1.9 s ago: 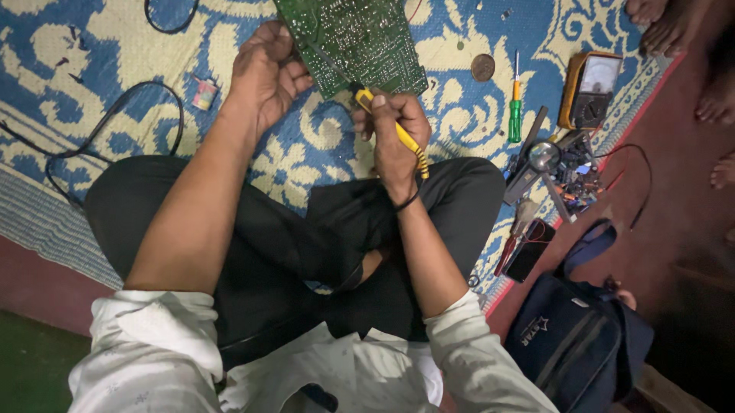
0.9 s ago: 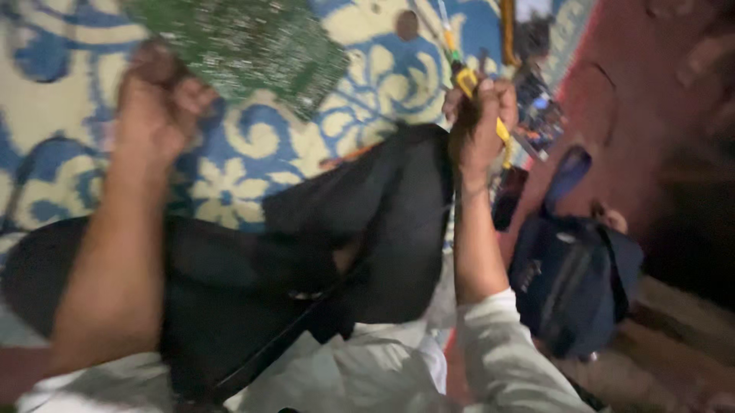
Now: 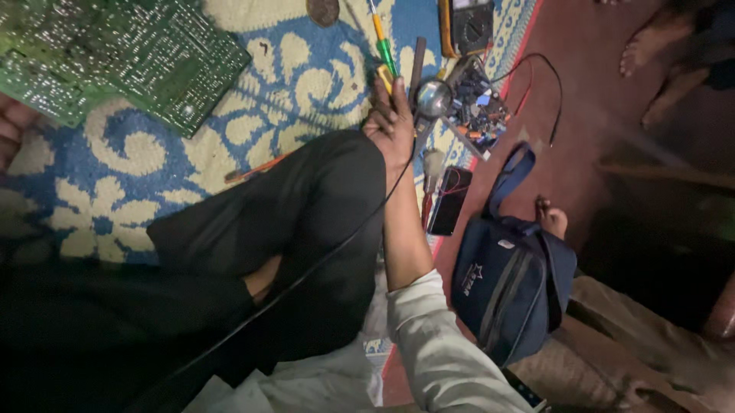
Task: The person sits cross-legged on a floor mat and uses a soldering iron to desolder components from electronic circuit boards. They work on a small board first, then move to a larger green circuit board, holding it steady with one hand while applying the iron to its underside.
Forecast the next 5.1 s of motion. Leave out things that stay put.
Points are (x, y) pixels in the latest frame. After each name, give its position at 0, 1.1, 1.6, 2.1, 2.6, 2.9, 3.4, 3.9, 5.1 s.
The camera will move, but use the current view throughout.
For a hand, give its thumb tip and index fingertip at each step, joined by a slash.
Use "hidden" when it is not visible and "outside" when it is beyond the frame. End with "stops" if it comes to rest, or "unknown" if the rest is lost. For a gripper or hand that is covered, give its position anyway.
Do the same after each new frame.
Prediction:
large green circuit board: (115, 52) (133, 54) outside (73, 6) (82, 19) (87, 26) (105, 29) (95, 24) (92, 24)
yellow soldering iron: (386, 78) (400, 65) (122, 112) (118, 106) (57, 129) (119, 117) (123, 112) (124, 112) (350, 78)
left hand: outside/(2, 52) outside outside outside unknown
right hand: (402, 80)/(385, 73) (400, 58)/(399, 56) (132, 116)/(126, 102) (129, 116)/(125, 99) (66, 142)/(62, 110) (127, 118)/(120, 107) (138, 111)/(133, 104) (140, 109)/(135, 108) (370, 75)/(354, 76)

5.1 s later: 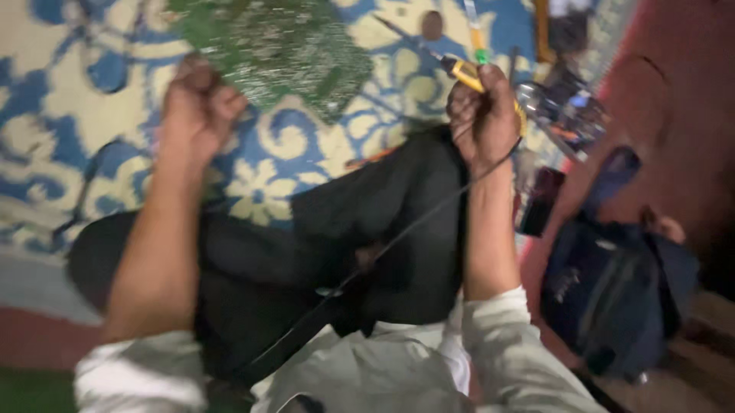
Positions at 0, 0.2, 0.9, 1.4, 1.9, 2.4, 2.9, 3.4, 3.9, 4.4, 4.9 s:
large green circuit board: (276, 48) (263, 49) (269, 50) (268, 51) (284, 44) (284, 42) (282, 37) (281, 39) (280, 40) (277, 33) (278, 34)
yellow soldering iron: (467, 75) (501, 82) (489, 86) (588, 147) (312, 92) (299, 94) (303, 92) (308, 93) (324, 85) (312, 85) (310, 84)
left hand: (209, 67)/(198, 62) (206, 70)/(204, 61) (196, 62)/(224, 54) (191, 67)/(211, 55) (216, 55)/(222, 34) (219, 55)/(224, 30) (215, 52)/(225, 33) (218, 55)/(225, 38) (218, 54)/(225, 41) (223, 57)/(224, 31) (220, 55)/(224, 32)
right hand: (487, 71)/(471, 73) (518, 66)/(499, 65) (504, 73)/(485, 72) (605, 160)/(591, 142) (319, 93)/(317, 89) (307, 94)/(304, 90) (309, 89)/(306, 86) (316, 85)/(312, 88) (334, 76)/(329, 87) (325, 72)/(320, 82) (323, 72)/(315, 78)

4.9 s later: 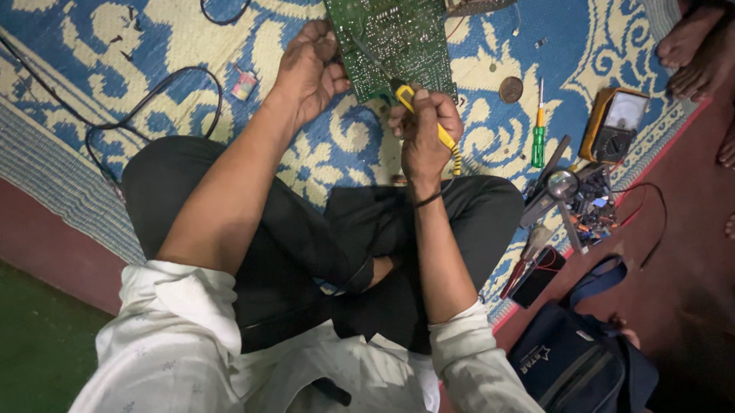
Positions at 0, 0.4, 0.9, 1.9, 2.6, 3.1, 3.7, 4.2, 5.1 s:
large green circuit board: (390, 44) (392, 43) (392, 45) (373, 73) (373, 58) (390, 39) stops
yellow soldering iron: (408, 99) (401, 100) (403, 100) (538, 164) (539, 164) (443, 93) (424, 98) (405, 96) (406, 96)
left hand: (334, 38)/(343, 20) (334, 38)/(343, 20) (335, 39)/(342, 21) (300, 38)/(330, 41) (312, 49)/(311, 42) (331, 29)/(341, 22) (337, 31)/(348, 24) stops
right hand: (425, 94)/(413, 95) (413, 97)/(406, 95) (417, 97)/(409, 94) (558, 164)/(541, 157) (559, 155)/(544, 160) (455, 96)/(449, 91) (433, 99)/(432, 96) (410, 100)/(411, 89) (416, 93)/(412, 90)

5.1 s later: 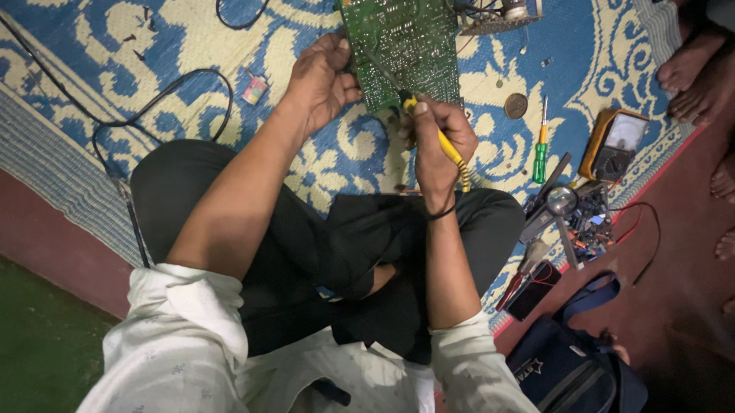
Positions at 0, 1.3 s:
large green circuit board: (402, 48) (392, 83)
yellow soldering iron: (413, 109) (527, 175)
left hand: (348, 41)/(357, 39) (331, 41)/(360, 43)
right hand: (423, 106)/(419, 103) (546, 177)/(523, 161)

